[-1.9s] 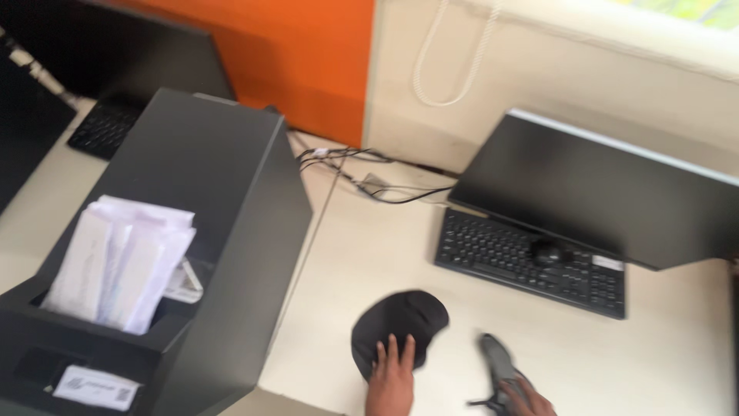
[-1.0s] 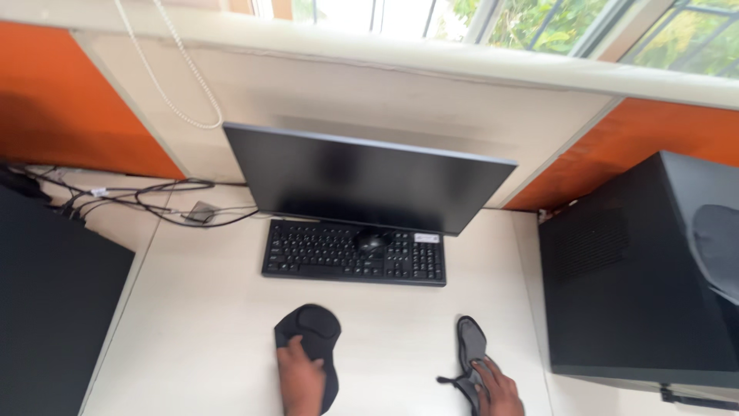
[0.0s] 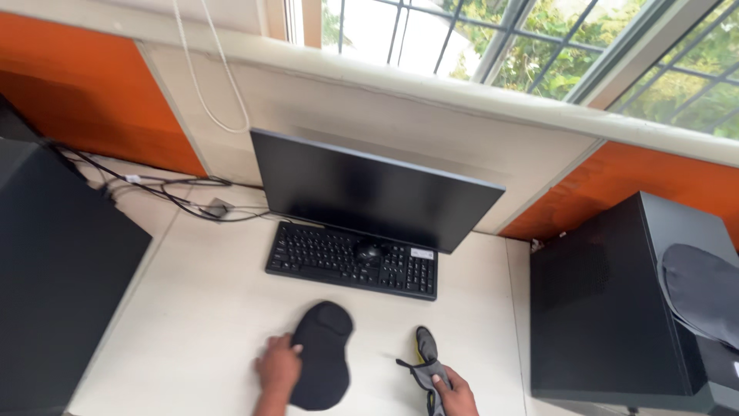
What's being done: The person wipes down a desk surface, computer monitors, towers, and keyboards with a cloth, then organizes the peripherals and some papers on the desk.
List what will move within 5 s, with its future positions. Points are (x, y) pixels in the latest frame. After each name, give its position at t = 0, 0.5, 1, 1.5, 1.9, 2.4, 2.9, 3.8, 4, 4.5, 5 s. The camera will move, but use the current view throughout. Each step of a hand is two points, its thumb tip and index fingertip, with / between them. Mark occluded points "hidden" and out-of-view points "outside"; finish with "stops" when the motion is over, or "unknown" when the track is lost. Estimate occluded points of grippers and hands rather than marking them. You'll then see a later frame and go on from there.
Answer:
black mouse pad with wrist rest: (320, 356) (410, 374) (469, 375) (483, 334) (481, 333) (481, 322) stops
grey and yellow cloth: (430, 370) (469, 350) outside (523, 386) (469, 389) (170, 281) (114, 169) (139, 165) (154, 158) (196, 148) (224, 273)
black computer tower holding papers: (58, 272) (58, 272) (58, 272) (58, 272) (58, 272) (58, 272) (115, 268) (76, 284) (83, 281) (72, 254) outside
left hand: (297, 347)/(287, 334) (408, 349)/(410, 333) (474, 341)/(476, 299) (397, 383)/(400, 351) (362, 372)/(354, 344) (34, 350)/(1, 333) outside outside outside outside outside
right hand: (432, 371)/(432, 360) (474, 344)/(475, 329) (486, 394)/(490, 391) (509, 355)/(511, 358) (448, 360)/(471, 353) (138, 249)/(161, 237) (61, 145)/(102, 132) (103, 147)/(144, 142) (121, 140)/(160, 136) (164, 132)/(204, 120) (244, 239)/(240, 238)

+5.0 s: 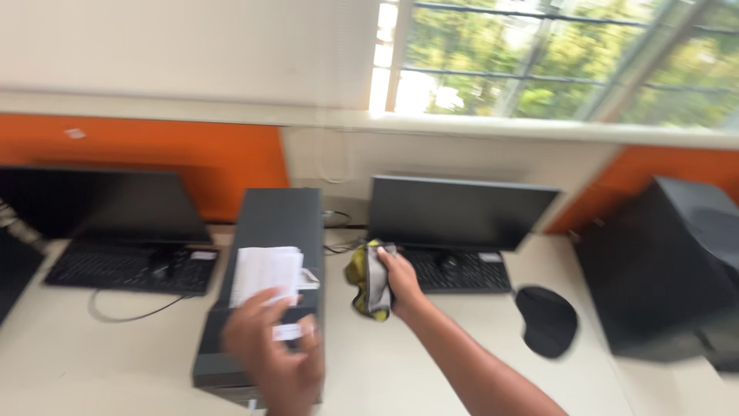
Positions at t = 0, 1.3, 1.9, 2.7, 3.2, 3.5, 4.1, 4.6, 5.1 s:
grey and yellow cloth: (371, 280) (607, 383) (738, 352) outside outside outside outside outside outside
dark grey computer tower with white label: (661, 277) (661, 277) (661, 277) (661, 277) (661, 277) (661, 277) (661, 277) (613, 260) (604, 267)
left hand: (306, 319)/(287, 302) (620, 349)/(632, 347) outside/(726, 327) outside outside outside outside outside outside
right hand: (382, 250)/(374, 252) (612, 370)/(598, 354) outside outside outside outside outside (738, 222)/outside (723, 188)/(708, 175)

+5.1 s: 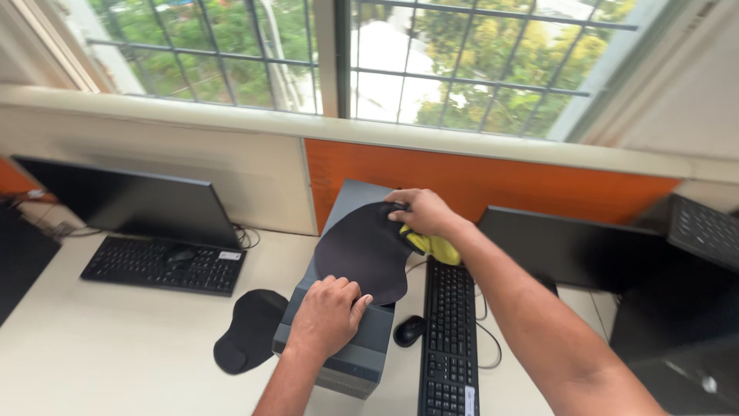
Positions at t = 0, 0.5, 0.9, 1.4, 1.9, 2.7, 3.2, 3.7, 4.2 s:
grey and yellow cloth: (434, 245) (424, 251) (421, 239) (355, 241) (326, 242) (411, 340) (383, 335) (377, 340) (376, 340)
dark grey computer tower with white label: (344, 289) (353, 293) (357, 291) (277, 302) (245, 315) (264, 300) stops
grey mouse pad with wrist rest: (364, 251) (362, 260) (365, 260) (285, 268) (249, 275) (286, 272) stops
black keyboard with white label: (449, 337) (449, 337) (449, 337) (449, 337) (449, 337) (449, 337) (460, 304) (467, 318) (561, 349)
black computer mouse: (409, 330) (409, 330) (409, 330) (409, 330) (409, 330) (409, 330) (409, 330) (439, 306) (538, 351)
left hand: (370, 297)/(353, 305) (373, 294)/(352, 313) (369, 292)/(354, 317) (282, 303)/(266, 327) (246, 313)/(234, 335) (399, 325)/(399, 309) (390, 340)/(378, 321) (387, 353)/(375, 333) (384, 348)/(373, 328)
right hand: (391, 217)/(388, 200) (383, 211)/(403, 188) (392, 207)/(408, 195) (323, 211)/(338, 198) (294, 210)/(305, 197) (435, 290)/(432, 298) (441, 298)/(482, 289) (463, 311)/(470, 308) (557, 345)/(561, 340)

